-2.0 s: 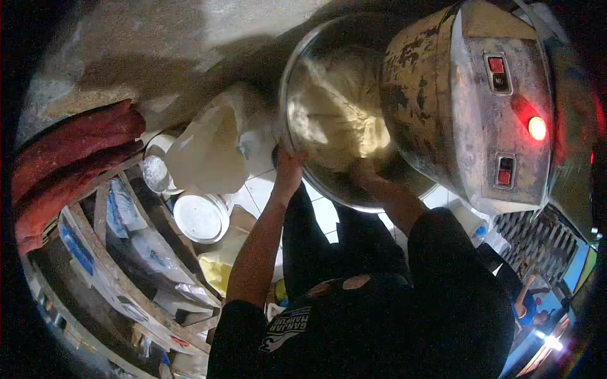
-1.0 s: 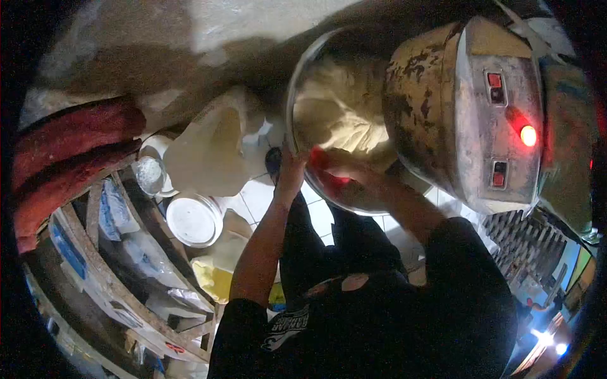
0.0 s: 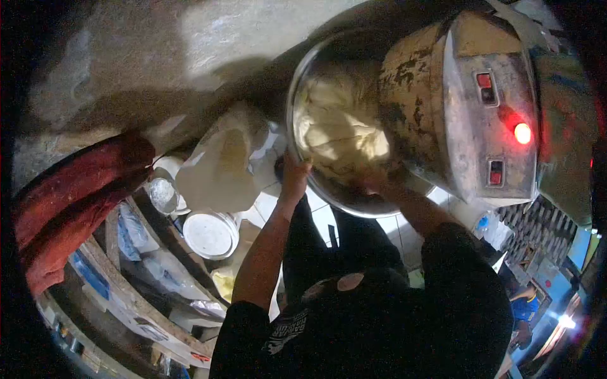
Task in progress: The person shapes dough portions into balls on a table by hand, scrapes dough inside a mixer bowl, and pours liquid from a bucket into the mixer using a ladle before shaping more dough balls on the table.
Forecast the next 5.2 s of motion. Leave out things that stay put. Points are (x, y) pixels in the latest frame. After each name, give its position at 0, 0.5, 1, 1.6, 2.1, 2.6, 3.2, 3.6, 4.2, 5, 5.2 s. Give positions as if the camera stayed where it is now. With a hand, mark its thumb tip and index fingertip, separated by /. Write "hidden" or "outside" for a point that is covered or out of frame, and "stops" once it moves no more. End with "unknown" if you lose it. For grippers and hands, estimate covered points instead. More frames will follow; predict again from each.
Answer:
red plastic dough scraper: (367, 182) (366, 148) (362, 173) (359, 161) (364, 163) (326, 152) (297, 125) (216, 269) (181, 350) hidden hidden
left hand: (311, 159)/(299, 142) (300, 152)/(293, 137) (343, 192)/(310, 176) (370, 151)/(386, 166) (338, 160)/(340, 160) (320, 135)/(324, 143) (298, 119)/(296, 120) (206, 290)/(204, 284) (184, 361)/(179, 357) (464, 270)/(459, 243) (501, 237)/(509, 225)
right hand: (353, 178)/(355, 173) (360, 167)/(358, 162) (374, 188)/(369, 171) (364, 166)/(364, 140) (354, 158)/(352, 149) (356, 116)/(353, 128) (349, 183)/(348, 180) (362, 187)/(360, 179) (297, 253)/(291, 239) (430, 283)/(431, 267) (455, 213)/(452, 210)

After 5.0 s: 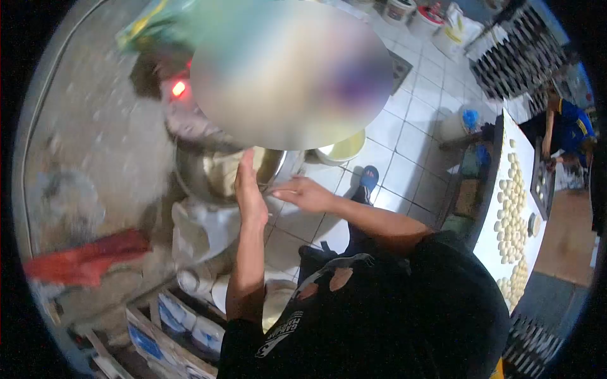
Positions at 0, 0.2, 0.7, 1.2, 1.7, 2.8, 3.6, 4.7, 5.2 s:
red plastic ladle: hidden hidden (350, 97) (352, 99) (362, 95) (308, 173) (226, 179) stops
left hand: (244, 161)/(252, 151) (309, 100)/(306, 86) (272, 66)/(271, 52) (286, 57)/(286, 45) (288, 63)/(283, 51) (293, 310)/(281, 307) (292, 318)/(289, 318) (227, 306)/(226, 303) (233, 302)/(232, 299)
right hand: (281, 199)/(274, 187) (347, 134)/(343, 136) (354, 102)/(352, 102) (355, 102)/(357, 107) (363, 103)/(365, 105) (332, 179)/(327, 175) (244, 177)/(244, 176) (243, 187)/(238, 176) (246, 184)/(242, 176)

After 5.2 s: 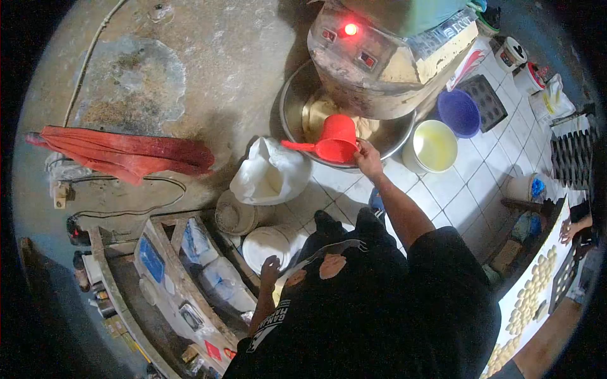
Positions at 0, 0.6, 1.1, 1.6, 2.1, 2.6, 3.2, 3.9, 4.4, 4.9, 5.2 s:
red plastic ladle: (337, 140) (337, 143) (337, 145) (338, 144) (337, 144) (336, 144) (336, 144) (336, 146) (336, 145) (312, 112) (358, 159)
left hand: (279, 259)/(277, 256) (291, 260)/(288, 256) (295, 258)/(293, 255) (299, 257)/(297, 255) (299, 257)/(300, 255) (301, 256)/(299, 253) (302, 254)/(300, 253) (304, 252)/(303, 252) (318, 262)/(314, 260) (318, 268)/(318, 266) (331, 257)/(332, 256)
right hand: (356, 152)/(355, 142) (361, 153)/(365, 152) (365, 153)/(368, 151) (367, 154)/(366, 148) (365, 155)/(363, 146) (363, 156)/(366, 152) (364, 156)/(365, 151) (368, 156)/(371, 152) (375, 150)/(371, 137) (357, 123)/(358, 118) (388, 172)/(381, 165)

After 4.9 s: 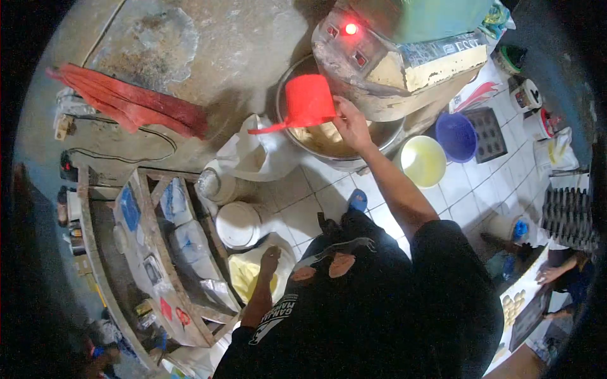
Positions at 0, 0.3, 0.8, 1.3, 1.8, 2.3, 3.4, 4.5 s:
red plastic ladle: (309, 101) (344, 156) (424, 182) (449, 135) stops
left hand: (279, 249)/(279, 247) (294, 241)/(295, 241) (351, 222)/(349, 219) (496, 188)/(494, 169) (512, 214)/(510, 210) (464, 375)/(463, 370) (442, 352)/(445, 352) (439, 350)/(442, 351)
right hand: (337, 116)/(339, 111) (359, 168)/(354, 160) (452, 185)/(450, 184) (472, 163)/(468, 161) (522, 227)/(520, 220) (448, 347)/(448, 344) (427, 358)/(425, 361) (430, 359)/(425, 362)

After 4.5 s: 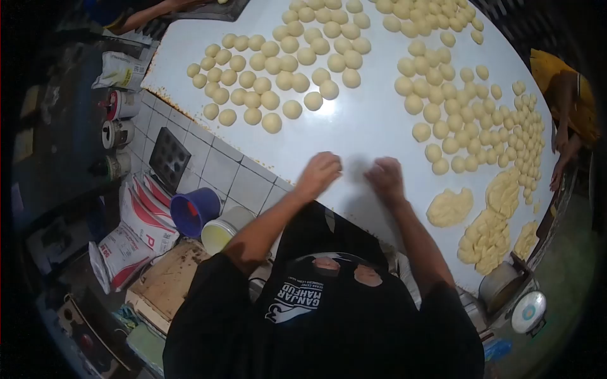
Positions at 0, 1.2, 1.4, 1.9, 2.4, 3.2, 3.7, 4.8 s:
pale dough ball: (327, 168) (225, 130) (231, 126) hidden hidden hidden hidden hidden
pale dough ball: (383, 173) (244, 120) (244, 112) hidden hidden hidden hidden hidden
pale dough ball: hidden hidden hidden (388, 169) (339, 143) (321, 170) (342, 144) hidden
pale dough ball: hidden hidden hidden hidden (396, 169) (378, 178) (383, 146) (373, 29)
left hand: (341, 169)/(338, 163) (221, 139)/(213, 132) (237, 136)/(226, 122) (380, 171)/(386, 168) (353, 164)/(361, 149) (340, 173)/(335, 167) (356, 151)/(351, 146) (363, 159)/(366, 147)
right hand: (367, 168)/(377, 168) (236, 141)/(234, 121) (314, 166)/(319, 157) (389, 178)/(395, 175) (372, 169)/(377, 166) (363, 167)/(369, 162) (363, 148)/(373, 147) (368, 34)/(381, 30)

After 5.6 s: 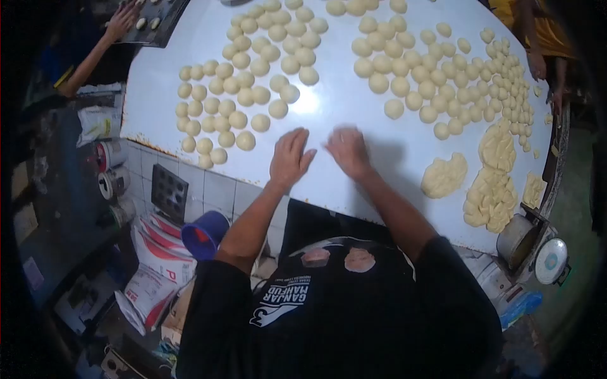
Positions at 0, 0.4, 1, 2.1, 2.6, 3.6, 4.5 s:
pale dough ball: (345, 145) (359, 146) (345, 4) hidden hidden hidden hidden
left hand: (314, 151)/(305, 131) (312, 149)/(305, 130) (332, 10)/outside (327, 151)/(321, 147) (326, 163)/(321, 156) (312, 144)/(308, 141) (307, 156)/(303, 131)
right hand: (329, 143)/(338, 141) (348, 150)/(351, 135) (347, 5)/outside (351, 164)/(359, 160) (345, 149)/(352, 146) (357, 143)/(365, 139) (325, 129)/(331, 120)

